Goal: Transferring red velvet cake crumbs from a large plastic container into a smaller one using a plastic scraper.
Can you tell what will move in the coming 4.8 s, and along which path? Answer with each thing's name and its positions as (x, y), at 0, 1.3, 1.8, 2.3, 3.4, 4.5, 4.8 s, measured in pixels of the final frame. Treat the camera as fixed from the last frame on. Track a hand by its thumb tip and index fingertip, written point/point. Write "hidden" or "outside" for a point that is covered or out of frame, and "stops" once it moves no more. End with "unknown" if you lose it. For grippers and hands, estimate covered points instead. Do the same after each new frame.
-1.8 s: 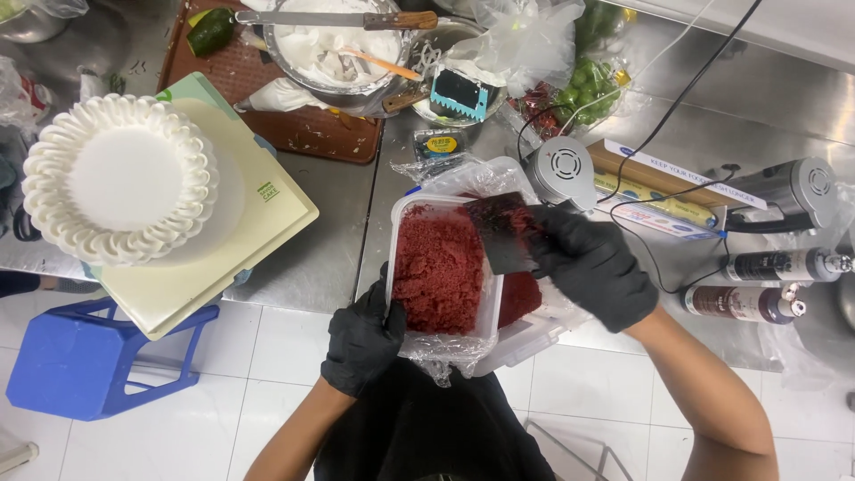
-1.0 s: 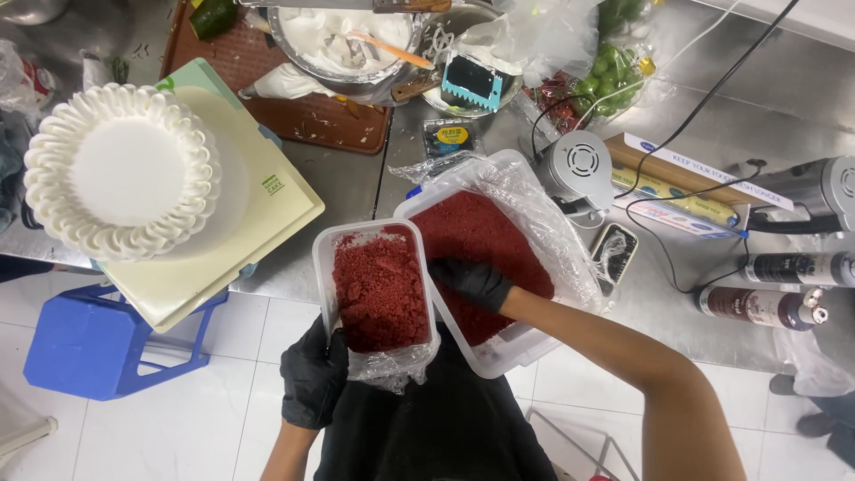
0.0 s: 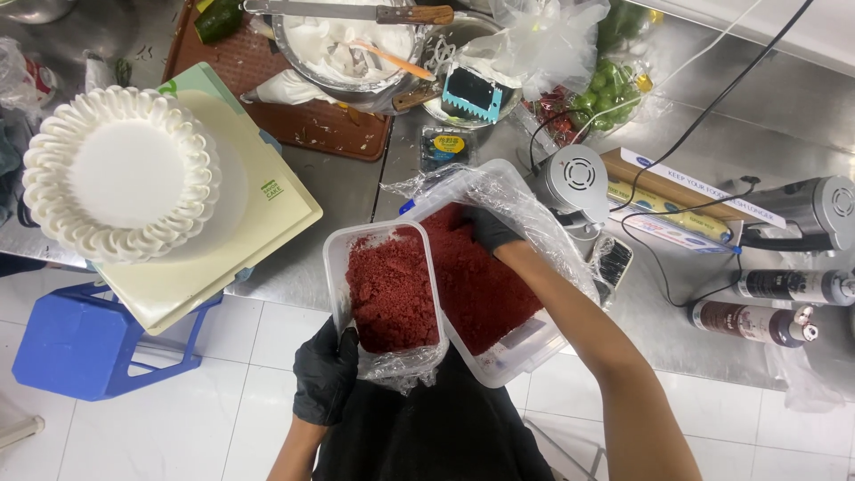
small clear plastic container: (387, 295) (386, 292) (388, 292) (387, 294) (392, 293) (434, 286) (376, 302)
black plastic scraper: (464, 215) hidden hidden hidden (484, 301) (534, 244) (464, 235)
left hand: (351, 331)/(346, 310) (349, 330)/(345, 310) (352, 330)/(348, 307) (351, 332)/(347, 313) (354, 330)/(350, 306) (393, 313)/(386, 290) (338, 342)/(333, 312)
right hand: (466, 217)/(458, 225) (486, 253)/(484, 252) (476, 224)/(471, 219) (480, 251)/(478, 249) (491, 304)/(479, 291) (554, 254)/(551, 230) (478, 249)/(461, 235)

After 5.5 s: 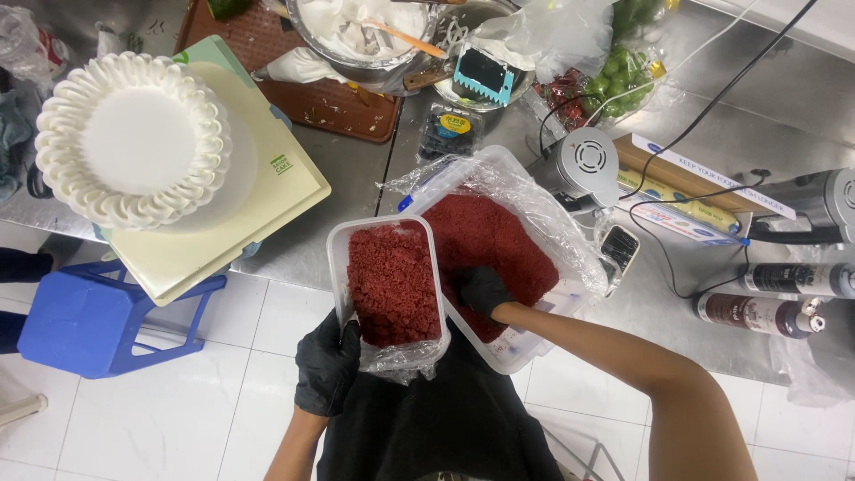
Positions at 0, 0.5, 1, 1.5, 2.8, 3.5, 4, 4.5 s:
small clear plastic container: (389, 291) (388, 290) (425, 276) (429, 276) (391, 282) (389, 284) stops
black plastic scraper: (453, 281) (451, 260) (492, 244) (531, 245) (491, 227) hidden hidden hidden
left hand: (351, 326)/(349, 301) (348, 326)/(348, 301) (382, 308)/(371, 271) (389, 303)/(384, 278) (351, 315)/(352, 295) (349, 316)/(352, 297) stops
right hand: (454, 282)/(447, 278) (455, 247)/(450, 251) (518, 254)/(508, 229) (539, 253)/(536, 228) (491, 249)/(481, 219) (488, 229)/(475, 219) (476, 246)/(468, 240) (463, 256)/(456, 248)

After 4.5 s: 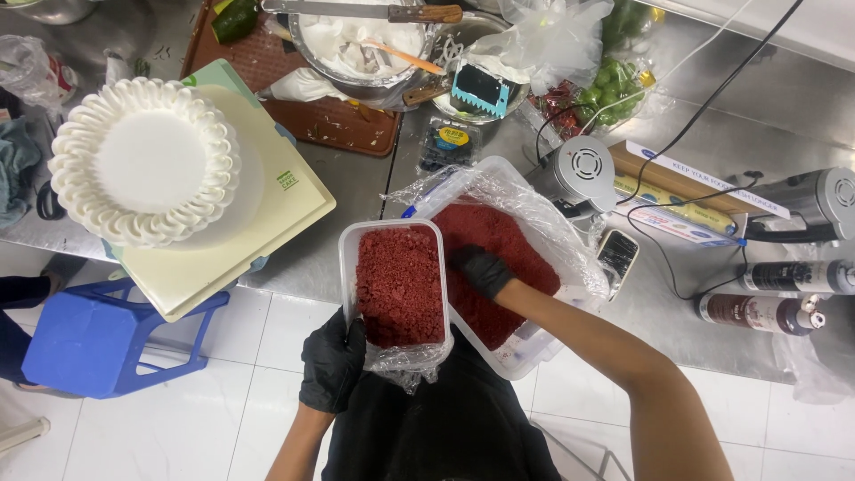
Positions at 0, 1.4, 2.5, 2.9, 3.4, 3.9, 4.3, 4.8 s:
small clear plastic container: (397, 293) (394, 291) (439, 284) (459, 282) (446, 281) (377, 331) (366, 311) (356, 255)
black plastic scraper: hidden (456, 280) (481, 251) (491, 262) (437, 280) (386, 326) (366, 294) (351, 249)
left hand: (355, 326)/(357, 307) (355, 325)/(355, 308) (394, 310)/(386, 285) (418, 310)/(412, 269) (402, 318)/(389, 275) (346, 386)/(322, 349) (344, 354)/(329, 332) (339, 288)/(329, 271)
right hand: (465, 262)/(458, 255) (450, 295)/(446, 277) (513, 264)/(506, 235) (509, 285)/(507, 252) (450, 304)/(439, 280) (401, 347)/(379, 325) (380, 316)/(364, 301) (381, 263)/(360, 248)

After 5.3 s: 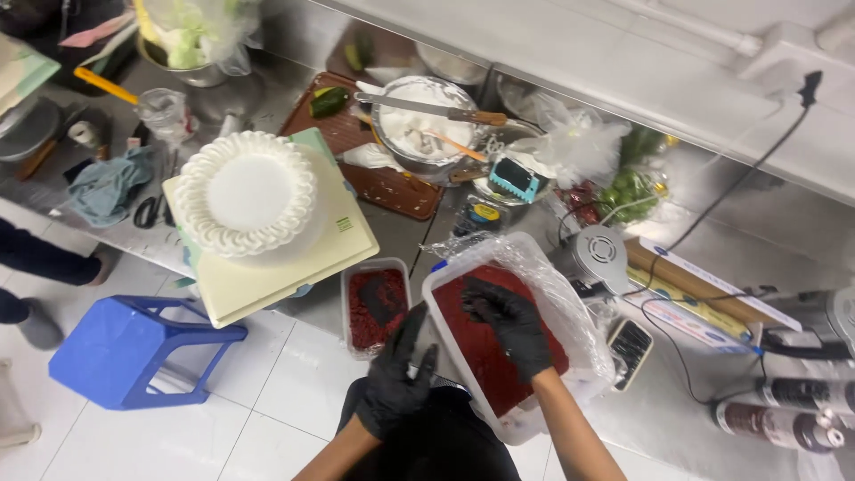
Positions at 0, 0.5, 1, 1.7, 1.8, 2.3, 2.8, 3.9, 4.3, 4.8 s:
clear plastic wrap sheet: (553, 291) (553, 291) (553, 291) (553, 291) (553, 291) (553, 291) (542, 281) (525, 326) stops
left hand: (434, 351)/(420, 308) (523, 303)/(540, 327) (524, 313)/(536, 321) (566, 346)/(557, 311) (544, 326)/(554, 326) (550, 291)/(563, 265) (492, 245)/(482, 231) (417, 278)/(445, 269) (406, 313)/(422, 299) (407, 321)/(428, 313)
right hand: (477, 307)/(470, 285) (531, 333)/(530, 318) (532, 346)/(547, 307) (542, 358)/(552, 327) (562, 364)/(595, 313) (622, 340)/(643, 309) (593, 315)/(589, 288) (580, 451)/(575, 420) outside/(554, 475) (588, 461)/(592, 447)

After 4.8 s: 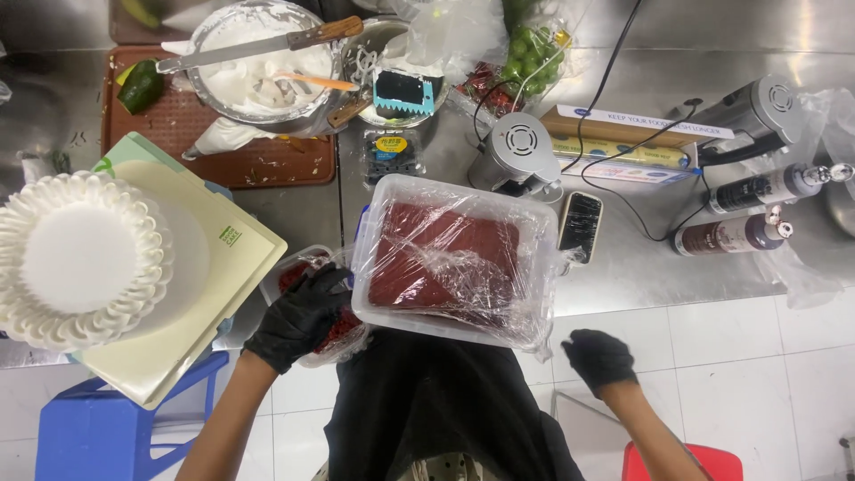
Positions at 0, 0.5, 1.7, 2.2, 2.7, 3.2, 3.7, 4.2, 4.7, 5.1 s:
left hand: (335, 311)/(353, 294) (407, 309)/(408, 281) (379, 328)/(397, 309) (376, 334)/(394, 313) (368, 332)/(379, 310) (350, 314)/(363, 301) (347, 311)/(361, 304) (338, 308)/(357, 294) (345, 302)/(356, 293) (339, 256)/(338, 242)
right hand: (560, 350)/(560, 336) (453, 319)/(453, 296) (500, 362)/(495, 346) (495, 327)/(490, 312) (488, 332)/(482, 322) (464, 366)/(455, 349) (511, 372)/(495, 350) (527, 379)/(523, 366) (517, 363)/(515, 353) (607, 332)/(592, 318)

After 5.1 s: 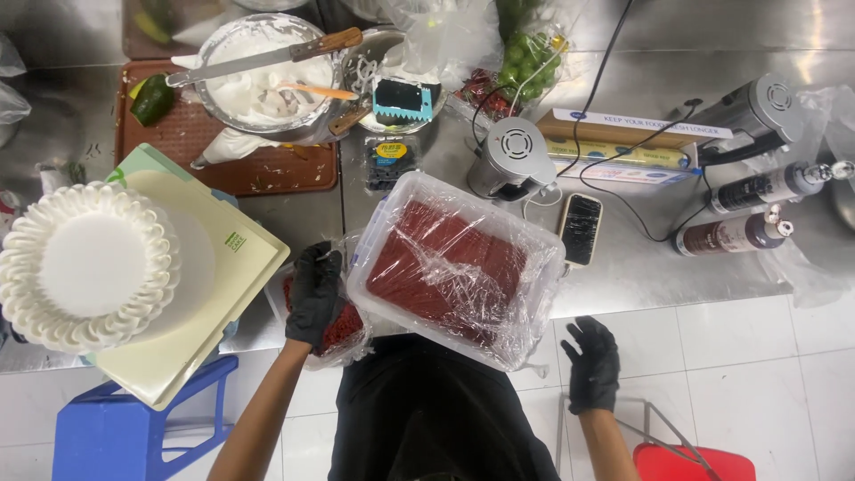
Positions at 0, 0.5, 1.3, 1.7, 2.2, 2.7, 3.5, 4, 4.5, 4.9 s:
left hand: (338, 267)/(337, 253) (349, 250)/(355, 246) (348, 250)/(355, 237) (348, 246)/(351, 233) (353, 233)/(358, 218) (362, 202)/(369, 180) (365, 245)/(353, 241) (360, 293)/(343, 286) (349, 296)/(344, 288) (349, 288)/(343, 276)
right hand: (607, 336)/(592, 322) (577, 285)/(569, 285) (580, 249)/(578, 246) (567, 236)/(564, 238) (540, 219)/(528, 219) (484, 263)/(496, 223) (357, 391)/(334, 366) (469, 399)/(461, 381) (490, 403)/(481, 377) (490, 386)/(492, 381)

